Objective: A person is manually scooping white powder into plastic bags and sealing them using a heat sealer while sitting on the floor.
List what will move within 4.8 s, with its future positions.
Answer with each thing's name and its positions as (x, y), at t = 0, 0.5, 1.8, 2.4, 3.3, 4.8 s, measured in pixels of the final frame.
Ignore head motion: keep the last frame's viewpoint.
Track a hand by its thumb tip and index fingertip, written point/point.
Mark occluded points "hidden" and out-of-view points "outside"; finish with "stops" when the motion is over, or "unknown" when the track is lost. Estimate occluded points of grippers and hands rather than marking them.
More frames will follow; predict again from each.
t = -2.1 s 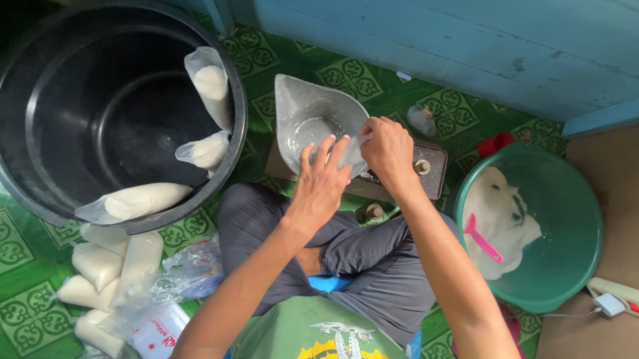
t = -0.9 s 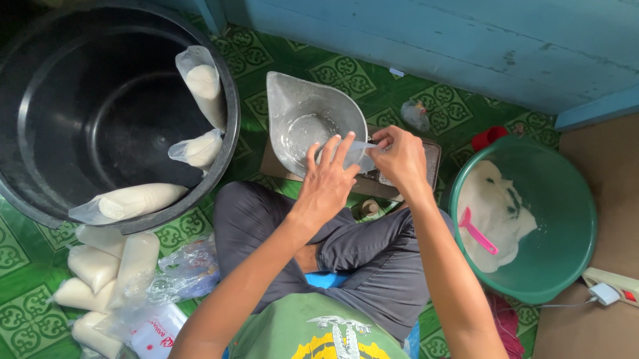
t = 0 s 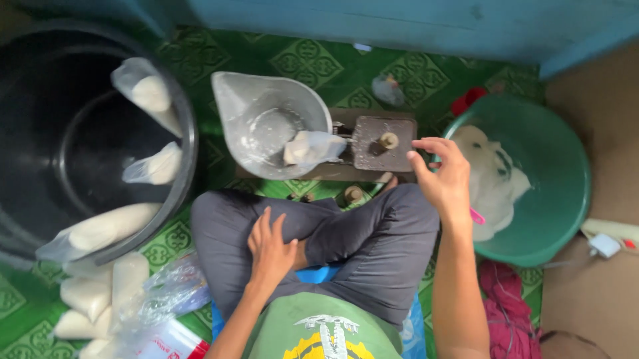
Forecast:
pink plastic spoon: (476, 216) (459, 192) (482, 170) (503, 174) (493, 184) (420, 192)
left hand: (294, 242)/(283, 216) (322, 230)/(293, 216) (310, 214)/(297, 213) (310, 213)/(296, 212) (309, 211)/(295, 211) (311, 224)/(295, 217)
right hand: (412, 153)/(415, 145) (459, 202)/(459, 203) (477, 193)/(474, 180) (504, 205)/(505, 190) (492, 207)/(500, 198) (438, 215)/(451, 197)

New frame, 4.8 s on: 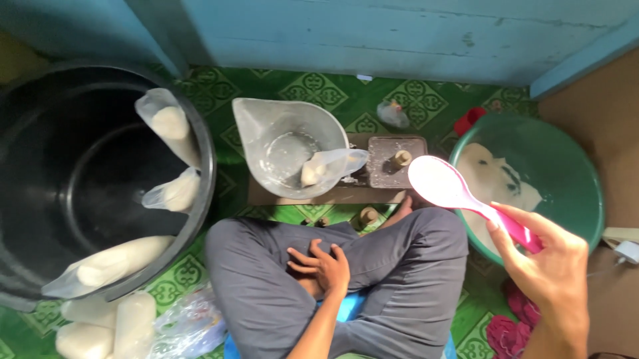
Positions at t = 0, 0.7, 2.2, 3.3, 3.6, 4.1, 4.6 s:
pink plastic spoon: (469, 201) (443, 201) (379, 169) (349, 160) (349, 160) (337, 162) (335, 167)
left hand: (334, 248)/(317, 241) (328, 226)/(309, 191) (324, 191)/(327, 148) (277, 326)/(275, 300) stops
right hand: (491, 224)/(503, 205) (470, 225)/(480, 200) (402, 179)/(406, 166) (365, 163)/(372, 158) (361, 161)/(370, 158) (350, 169)/(355, 159) (353, 177)/(346, 163)

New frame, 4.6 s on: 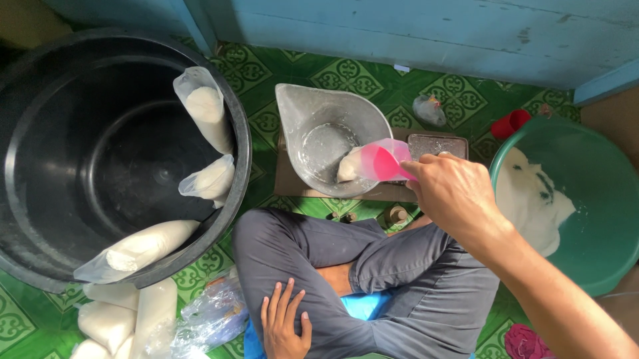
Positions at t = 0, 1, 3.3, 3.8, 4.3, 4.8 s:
pink plastic spoon: (396, 170) (461, 182) (556, 211) (569, 226) (612, 229) (609, 221)
right hand: (416, 182)/(409, 167) (491, 197)/(490, 181) (567, 233)/(559, 220) (576, 248)/(573, 237) (618, 255)/(628, 243) (637, 250)/outside

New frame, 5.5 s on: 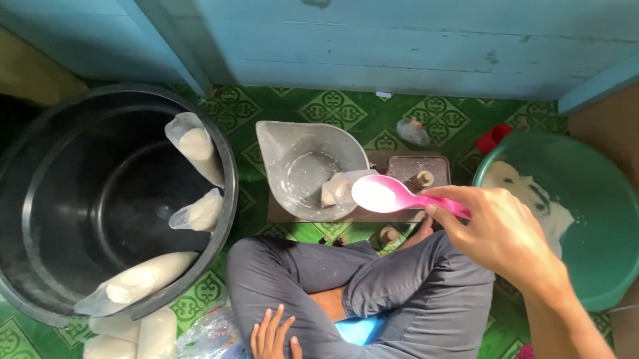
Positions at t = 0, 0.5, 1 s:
pink plastic spoon: (409, 200) (377, 187) (384, 186)
right hand: (435, 209)/(432, 195) (397, 192)/(397, 187) (406, 190)/(405, 188)

